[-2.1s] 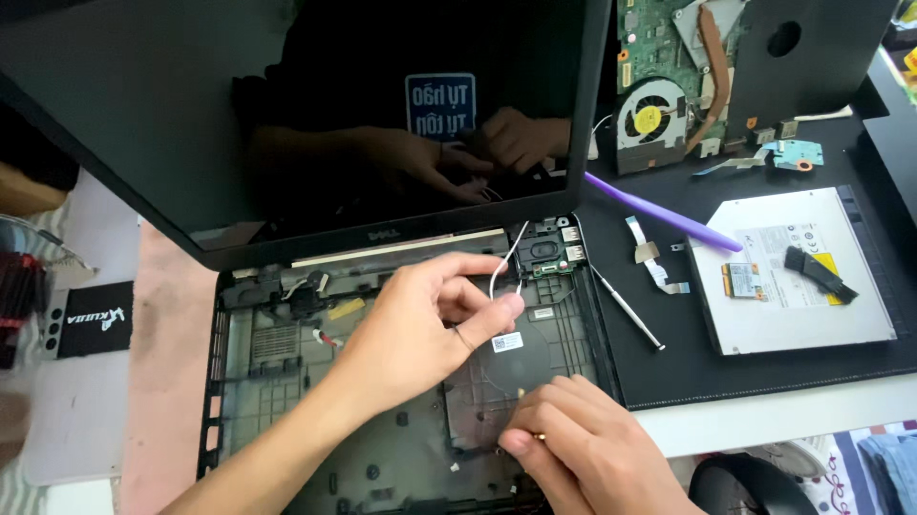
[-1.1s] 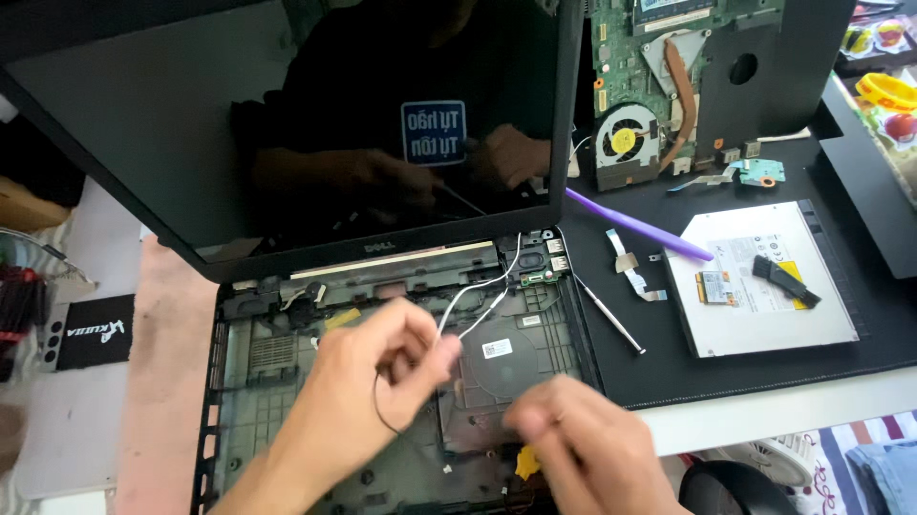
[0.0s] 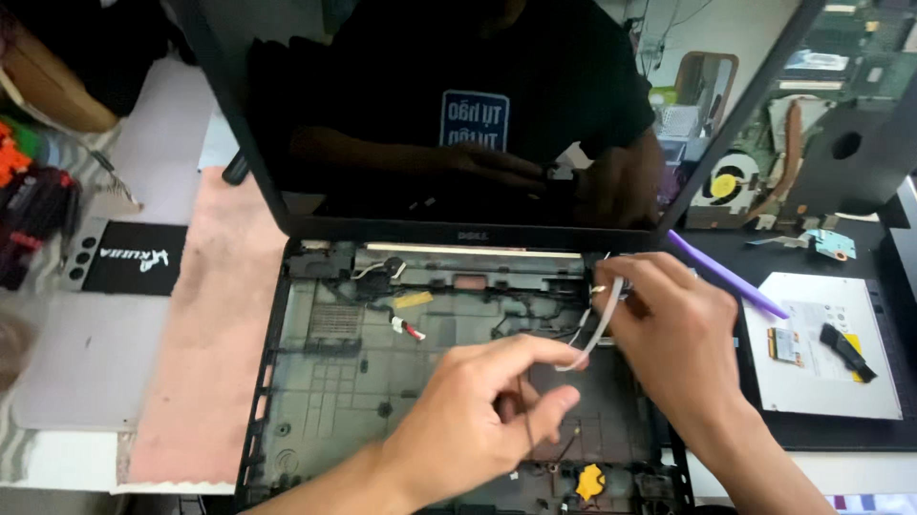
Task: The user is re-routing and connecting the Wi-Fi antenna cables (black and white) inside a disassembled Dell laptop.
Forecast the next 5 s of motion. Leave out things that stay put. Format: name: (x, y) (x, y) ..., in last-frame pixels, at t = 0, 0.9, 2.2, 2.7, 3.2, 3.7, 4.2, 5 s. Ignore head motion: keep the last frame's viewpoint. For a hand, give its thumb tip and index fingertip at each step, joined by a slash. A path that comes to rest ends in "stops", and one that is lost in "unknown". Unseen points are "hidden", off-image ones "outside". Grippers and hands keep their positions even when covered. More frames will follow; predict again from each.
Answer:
white antenna cable: (590, 348) (598, 399) (594, 355) (573, 383) (582, 330) (556, 323) (565, 315) (571, 326)
black antenna cable: (527, 422) (530, 433) (522, 411) (525, 428) (518, 434) (502, 424) (558, 442) (558, 438)
left hand: (576, 399)/(586, 361) (567, 409)/(586, 378) (552, 381)/(566, 338) (575, 407)/(575, 378) (580, 393)/(565, 384) (552, 355)/(560, 314) (540, 337)/(541, 348) (537, 351)/(538, 367)
right hand: (604, 279)/(601, 269) (604, 305)/(599, 293) (568, 265)/(567, 256) (573, 315)/(576, 298) (680, 249)/(677, 265) (662, 271)/(678, 256) (675, 267)/(638, 223) (675, 202)/(720, 234)

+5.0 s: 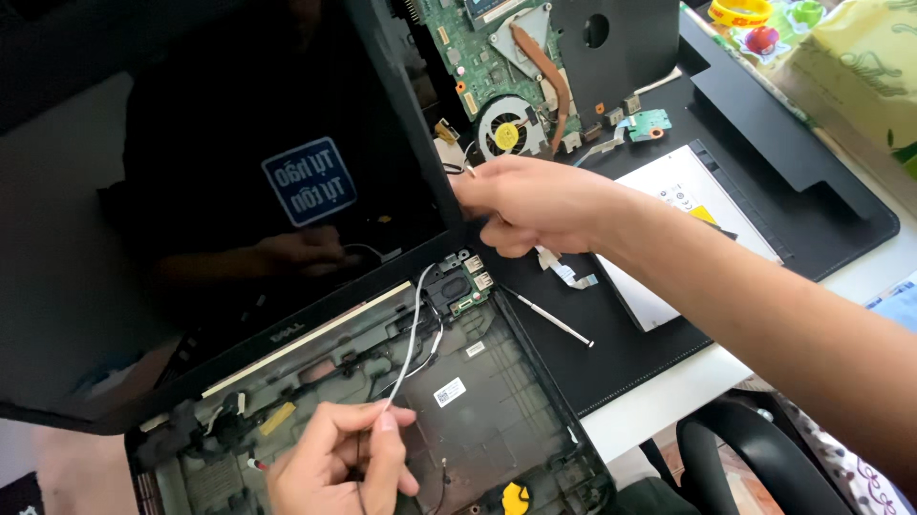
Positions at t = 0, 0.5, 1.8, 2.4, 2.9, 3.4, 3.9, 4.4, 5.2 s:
white antenna cable: (403, 372) (429, 373) (337, 394) (286, 421) (274, 417) (279, 413) (370, 392) (377, 384) (371, 384)
black antenna cable: (441, 489) (372, 501) (337, 468) outside outside outside (365, 496) (407, 483) (390, 493)
left hand: (386, 414)/(397, 427) (400, 406)/(410, 402) (269, 434)/(297, 398) (147, 484)/(215, 457) (173, 464)/(168, 454) (154, 507)/(237, 419) (355, 420)/(351, 393) (362, 417)/(354, 377) (348, 411)/(344, 381)
right hand: (449, 187)/(498, 198) (482, 246)/(468, 224) (416, 364)/(405, 355) (425, 345)/(417, 342) (426, 345)/(419, 352) (439, 347)/(418, 358) (435, 350)/(424, 356) (426, 347)/(422, 346) (432, 349)/(433, 353)

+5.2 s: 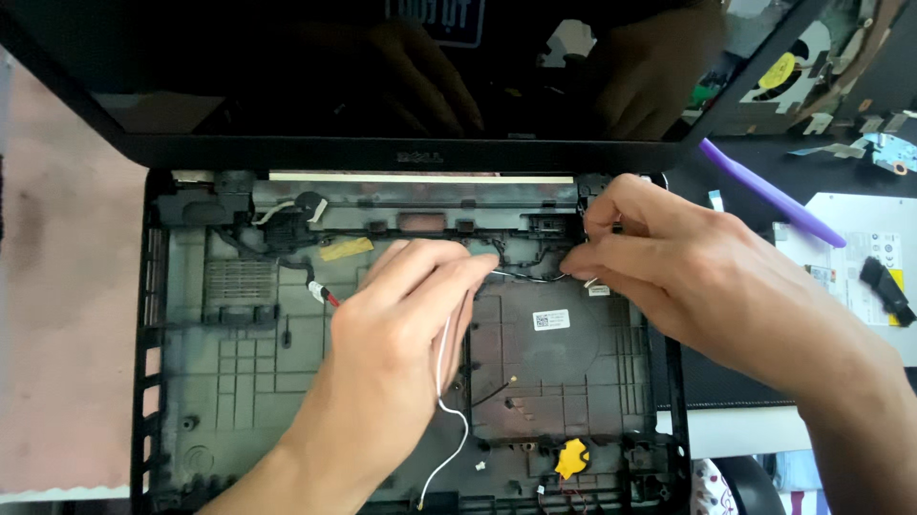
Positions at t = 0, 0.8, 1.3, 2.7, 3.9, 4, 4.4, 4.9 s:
white antenna cable: (502, 273) (465, 283) (548, 282) (528, 261) (544, 276) stops
black antenna cable: (480, 401) (490, 424) (490, 424) hidden hidden hidden hidden hidden
left hand: (469, 291)/(491, 256) (429, 268)/(485, 217) (528, 283)/(507, 313) (554, 260)/(551, 300) (512, 269)/(520, 296) (517, 272)/(519, 298) (520, 269)/(514, 299) (526, 280)/(510, 286)
right hand: (590, 272)/(579, 275) (567, 275)/(568, 279) (572, 277)/(574, 272) (609, 315)/(581, 266) (592, 307)/(583, 258) (592, 311)/(580, 259) (593, 308)/(577, 260) (611, 311)/(567, 261)

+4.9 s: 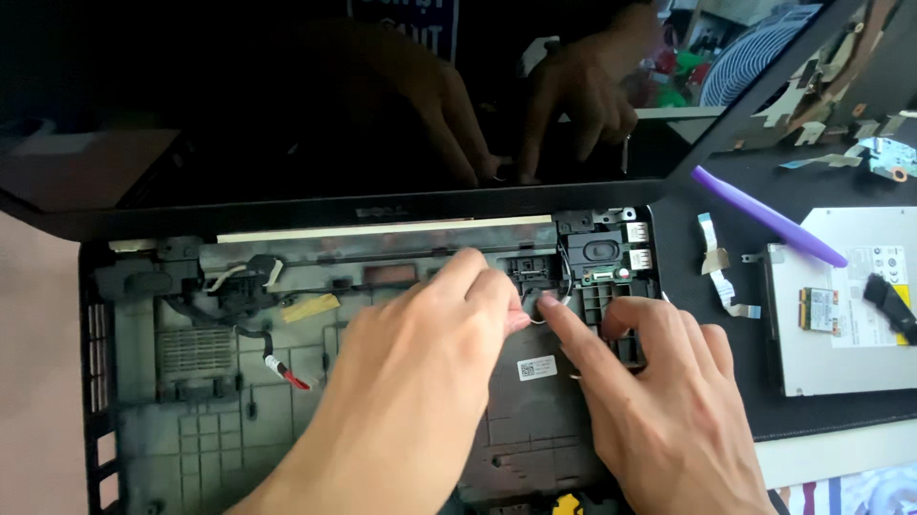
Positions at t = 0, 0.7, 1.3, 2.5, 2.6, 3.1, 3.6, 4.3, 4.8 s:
white antenna cable: (534, 320) (553, 323) (527, 309) (501, 298) (504, 296) (502, 295) (503, 299) (509, 299) (512, 298)
left hand: (507, 324)/(491, 331) (532, 318)/(518, 329) (505, 297)/(490, 312) (441, 312)/(468, 298) (441, 314)/(464, 293) (429, 313)/(450, 306) (465, 299)/(455, 314) (477, 297)/(453, 310) (481, 296)/(458, 309)
right hand: (601, 350)/(551, 300) (583, 349)/(587, 275) (564, 366)/(558, 304) (581, 354)/(574, 313) (585, 355)/(567, 298) (581, 355)/(560, 301) (593, 351)/(587, 307) (638, 339)/(636, 332) (678, 356)/(711, 448)

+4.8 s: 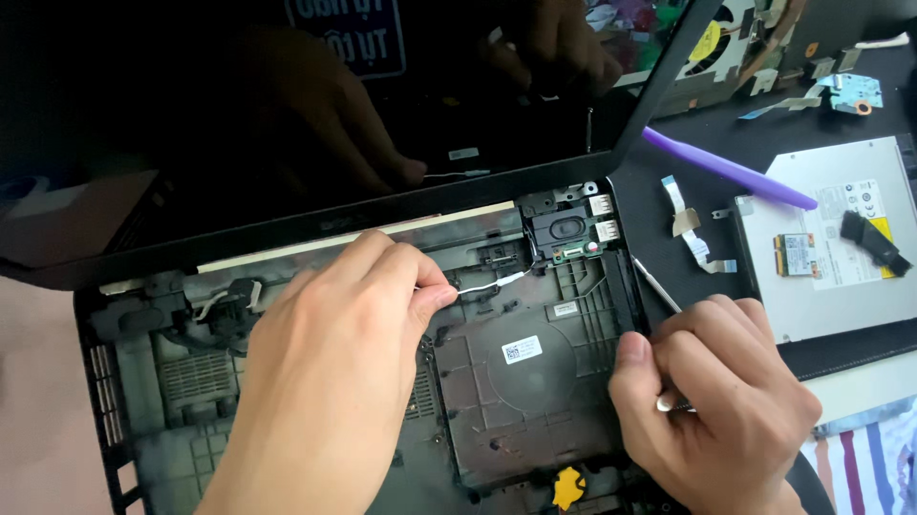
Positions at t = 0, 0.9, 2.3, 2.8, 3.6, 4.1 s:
white antenna cable: (476, 289) (469, 284) (463, 279) (491, 306) (497, 302) (499, 308)
left hand: (445, 292)/(425, 308) (435, 288)/(424, 307) (431, 279)/(422, 302) (491, 342)/(481, 360) (488, 343)/(455, 400) (490, 357)/(489, 370)
right hand: (636, 323)/(678, 409) (591, 260)/(582, 247) (542, 279)/(507, 274) (575, 283)/(506, 272) (622, 307)/(533, 272) (580, 318)/(514, 280)

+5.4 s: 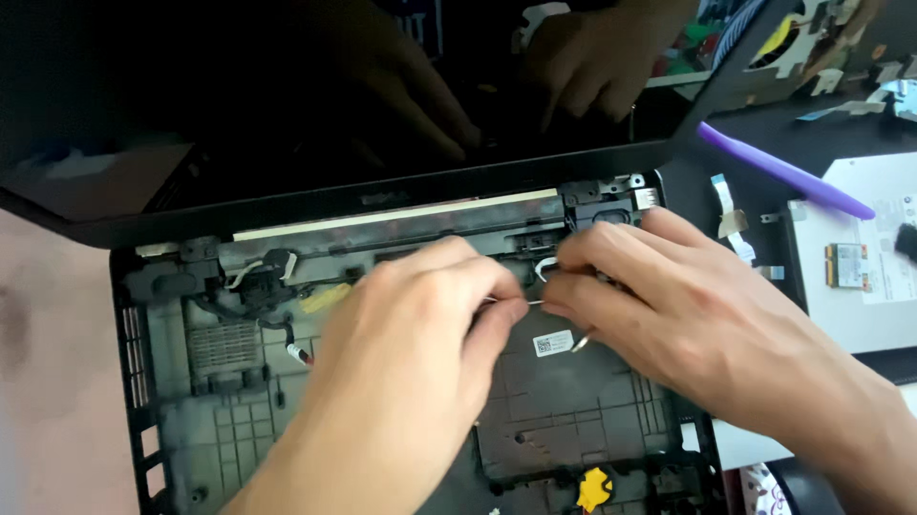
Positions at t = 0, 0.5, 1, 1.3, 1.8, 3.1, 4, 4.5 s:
white antenna cable: (534, 302) (539, 303) (538, 291) (537, 289) (525, 298) (514, 304) (516, 312) (490, 321)
left hand: (513, 302)/(513, 316) (518, 297)/(524, 311) (520, 290)/(520, 302) (516, 277)/(500, 302) (490, 305)/(452, 369) (428, 316)/(451, 351) (360, 359)/(402, 393) (339, 359)/(373, 391)
right hand: (585, 291)/(556, 300) (561, 325)/(580, 331) (567, 298)/(561, 298) (558, 299)/(551, 293) (560, 319)/(543, 311) (585, 308)/(539, 313) (622, 371)/(581, 331) (615, 405)/(568, 374)

